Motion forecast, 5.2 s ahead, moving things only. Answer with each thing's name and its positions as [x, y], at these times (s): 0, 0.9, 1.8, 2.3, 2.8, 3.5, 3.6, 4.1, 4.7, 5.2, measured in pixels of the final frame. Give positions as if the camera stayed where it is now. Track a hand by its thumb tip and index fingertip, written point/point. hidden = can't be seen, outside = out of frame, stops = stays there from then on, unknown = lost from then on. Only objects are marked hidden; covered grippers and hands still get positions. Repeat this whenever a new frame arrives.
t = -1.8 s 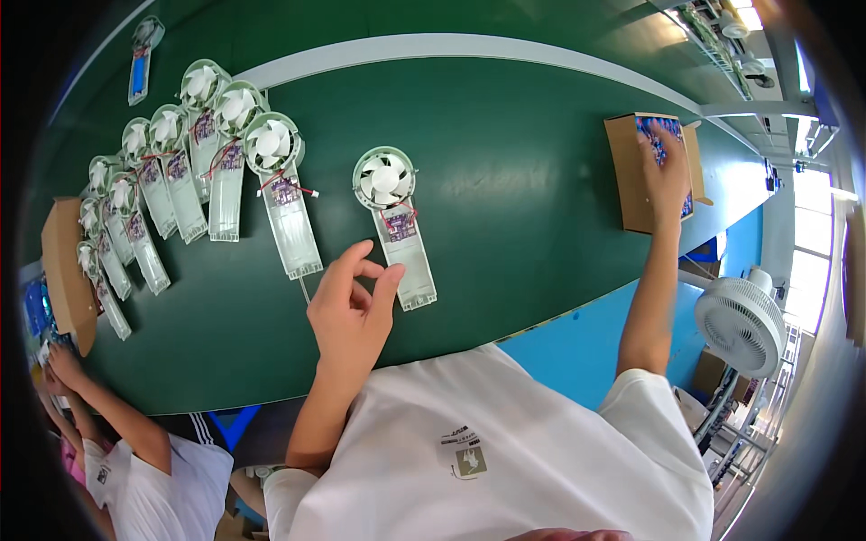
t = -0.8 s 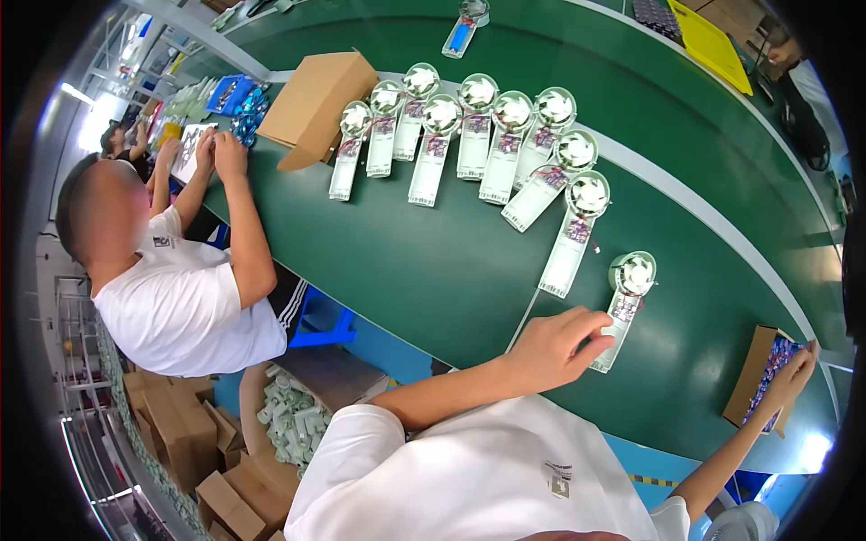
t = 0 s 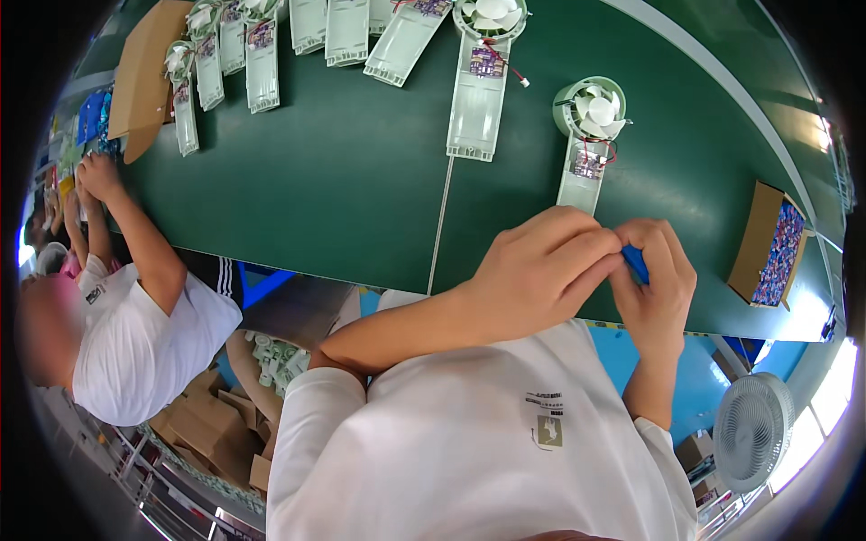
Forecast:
blue cylindrical battery: [636, 264] [639, 248] [644, 204] [631, 216] [624, 197] [618, 232] [620, 240] [584, 220] [573, 212] [572, 211]
left hand: [608, 260]/[616, 242] [591, 247]/[596, 232] [583, 205]/[559, 163] [576, 207]/[559, 173] [573, 199]/[560, 164] [569, 252]/[551, 168] [580, 258]/[569, 170] [570, 263]/[570, 177] [572, 252]/[572, 172] [588, 157]/[569, 171]
right hand: [617, 254]/[626, 241] [609, 248]/[608, 238] [621, 185]/[618, 180] [610, 184]/[611, 180] [594, 181]/[603, 167] [602, 215]/[592, 192] [616, 231]/[610, 201] [578, 215]/[601, 197] [569, 206]/[590, 189] [563, 199]/[584, 166]

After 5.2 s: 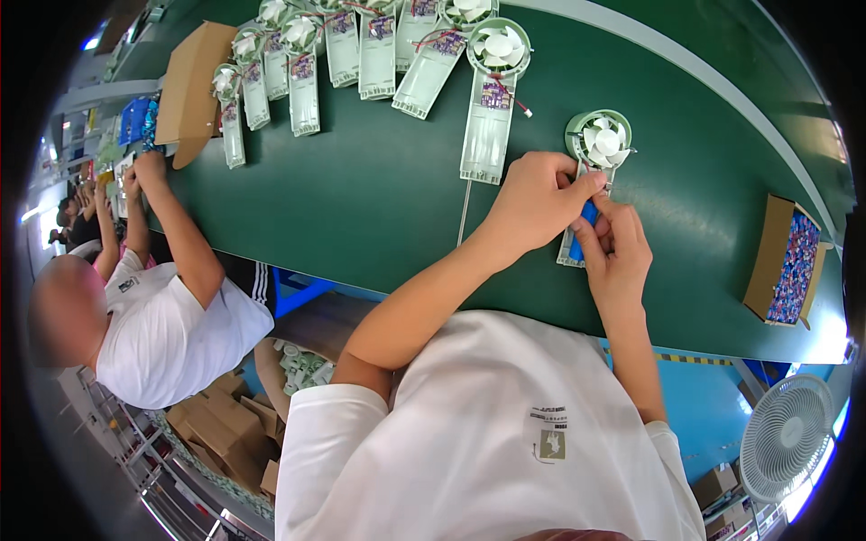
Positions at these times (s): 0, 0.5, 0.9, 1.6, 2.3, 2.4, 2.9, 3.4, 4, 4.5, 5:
pale green handheld fan housing: [591, 187] [641, 37] outside outside hidden hidden hidden hidden hidden hidden hidden
blue cylindrical battery: [583, 230] [636, 64] outside outside hidden hidden hidden hidden hidden hidden hidden
pale green handheld fan housing: [494, 99] [494, 99] [494, 99] [494, 99] [596, 197] [599, 200] [591, 216] [595, 208] [599, 210] stops
left hand: [599, 180]/[583, 194] [633, 22]/[622, 33] outside [491, 159]/[429, 120] [582, 278]/[551, 211] [584, 289]/[556, 218] [598, 258]/[587, 238] [589, 243]/[583, 232] [602, 246]/[593, 227] [592, 230]/[575, 210] [596, 242]/[570, 241]
right hand: [578, 221]/[596, 189] [606, 228]/[618, 204] [619, 213]/[621, 198] unknown

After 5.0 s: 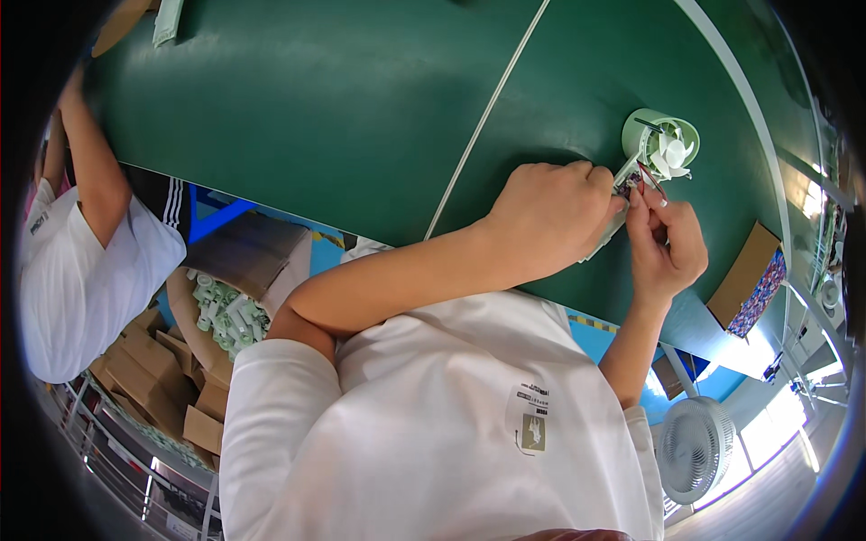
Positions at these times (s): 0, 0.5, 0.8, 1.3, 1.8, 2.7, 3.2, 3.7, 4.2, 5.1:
pale green handheld fan housing: [631, 183] [631, 188] [636, 200] [655, 211] [664, 226] [665, 228] [628, 212] [619, 174] [622, 181] [653, 199]
left hand: [613, 211]/[583, 202] [611, 217]/[584, 209] [613, 227]/[594, 204] [652, 246]/[662, 235] [651, 257]/[659, 251] [645, 250]/[623, 240] [618, 240]/[603, 228] [620, 209]/[601, 200] [603, 207]/[605, 179] [639, 278]/[659, 268]
right hand: [637, 192]/[646, 192] [630, 204]/[639, 202] [652, 224]/[657, 208] [668, 229]/[648, 242] [671, 243]/[658, 248] [673, 243]/[678, 237] [650, 237]/[658, 230] [647, 203]/[637, 188] [764, 275]/[763, 275] [639, 279]/[637, 263]

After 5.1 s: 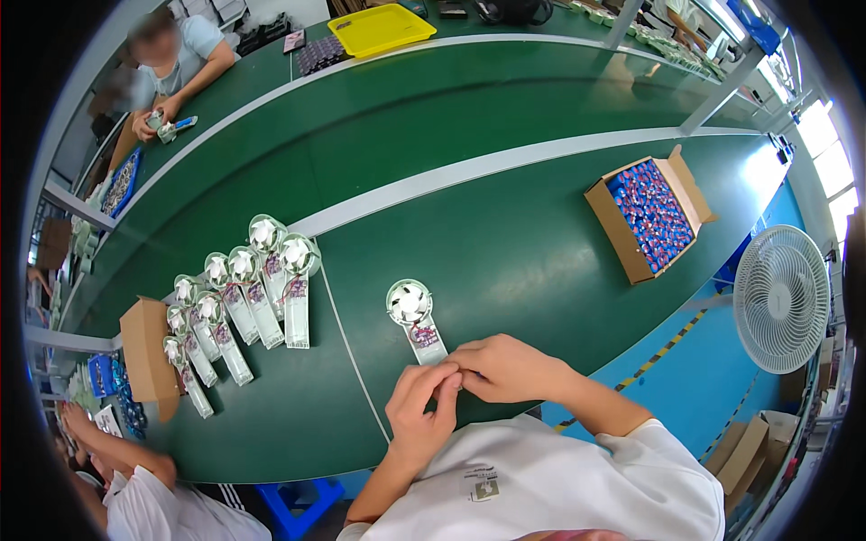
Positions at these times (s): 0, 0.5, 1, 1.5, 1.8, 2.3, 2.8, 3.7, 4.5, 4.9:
pale green handheld fan housing: [422, 334] [422, 334] [422, 334] [426, 327] [448, 314] [439, 318] [435, 318] [423, 329] stops
blue cylindrical battery: hidden [484, 360] [477, 357] [481, 335] [488, 315] [476, 318] [464, 321] [452, 333] [473, 345] [455, 361]
left hand: [454, 378]/[449, 363] [463, 378]/[453, 371] [452, 378]/[445, 371] [434, 351]/[408, 337] [450, 346]/[433, 354] [439, 348]/[428, 355] [439, 346]/[427, 355] [431, 351]/[420, 358] [456, 365]/[414, 331] [465, 384]/[424, 349]
right hand: [462, 376]/[452, 369] [478, 367]/[472, 369] [468, 368]/[465, 365] [472, 325]/[472, 325] [477, 315]/[479, 315] [464, 318]/[462, 316] [456, 321]/[451, 315] [442, 333]/[443, 328] [464, 340]/[459, 325] [457, 352]/[455, 334]

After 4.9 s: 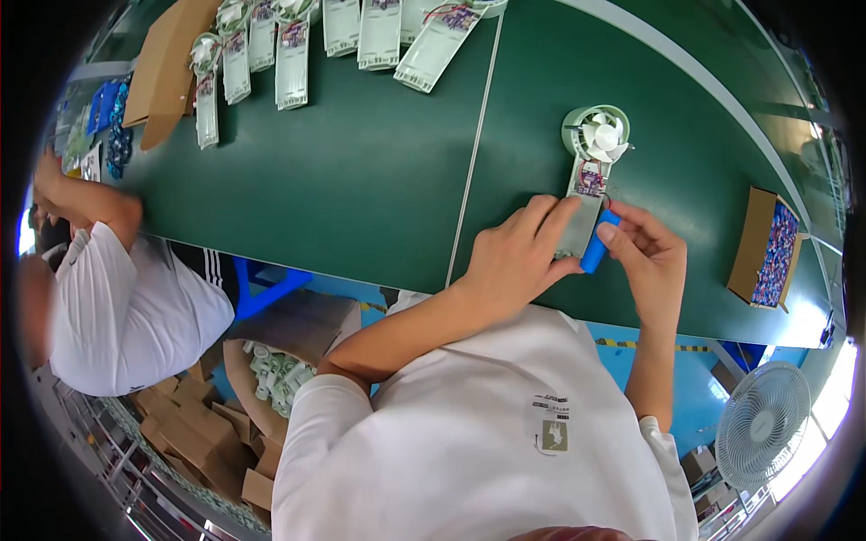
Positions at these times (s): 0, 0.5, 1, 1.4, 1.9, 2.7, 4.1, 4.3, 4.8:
pale green handheld fan housing: [590, 180] [590, 179] [594, 184] [595, 178] [615, 10] outside stops
blue cylindrical battery: [599, 241] [580, 227] [581, 226] [579, 219] [611, 34] outside stops
closed brown cardboard box: [168, 68] [168, 68] [168, 68] [168, 68] [168, 68] [168, 68] [187, 46] [186, 43] [167, 67]
left hand: [575, 268]/[570, 200] [580, 269]/[574, 197] [579, 243]/[556, 172] [596, 167]/[577, 182] outside/[595, 5] unknown
right hand: [600, 230]/[606, 210] [586, 218]/[597, 201] [582, 217]/[602, 189] [583, 210]/[593, 184] [617, 198]/[622, 186] [619, 205]/[623, 193] [192, 3]/outside outside [353, 15]/outside

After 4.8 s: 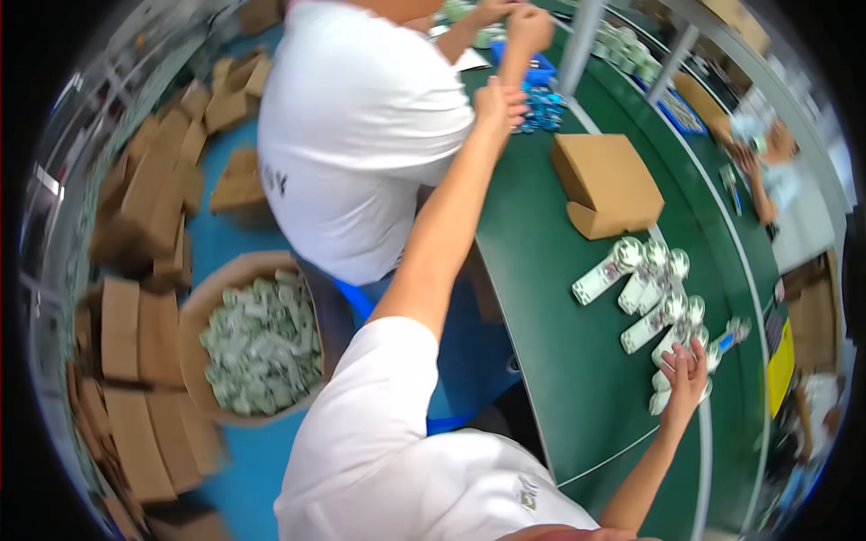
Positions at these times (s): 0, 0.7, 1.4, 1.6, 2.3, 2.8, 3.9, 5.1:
pale green handheld fan housing: [674, 398] [674, 398] [674, 398] [674, 398] [660, 466] stops
left hand: [522, 81]/[526, 82] [538, 230]/[536, 218] [543, 237]/[548, 233] [603, 329]/[613, 326] [642, 465]/[651, 454] [631, 474]/[644, 459] [640, 474]/[634, 463] [641, 474]/[635, 463]
right hand: [680, 349]/[689, 335] [623, 438]/[627, 431] [627, 434]/[626, 429] [662, 401]/[643, 403] [640, 479]/[631, 487] [653, 480]/[645, 481] [656, 470]/[656, 465] [659, 466]/[660, 462]

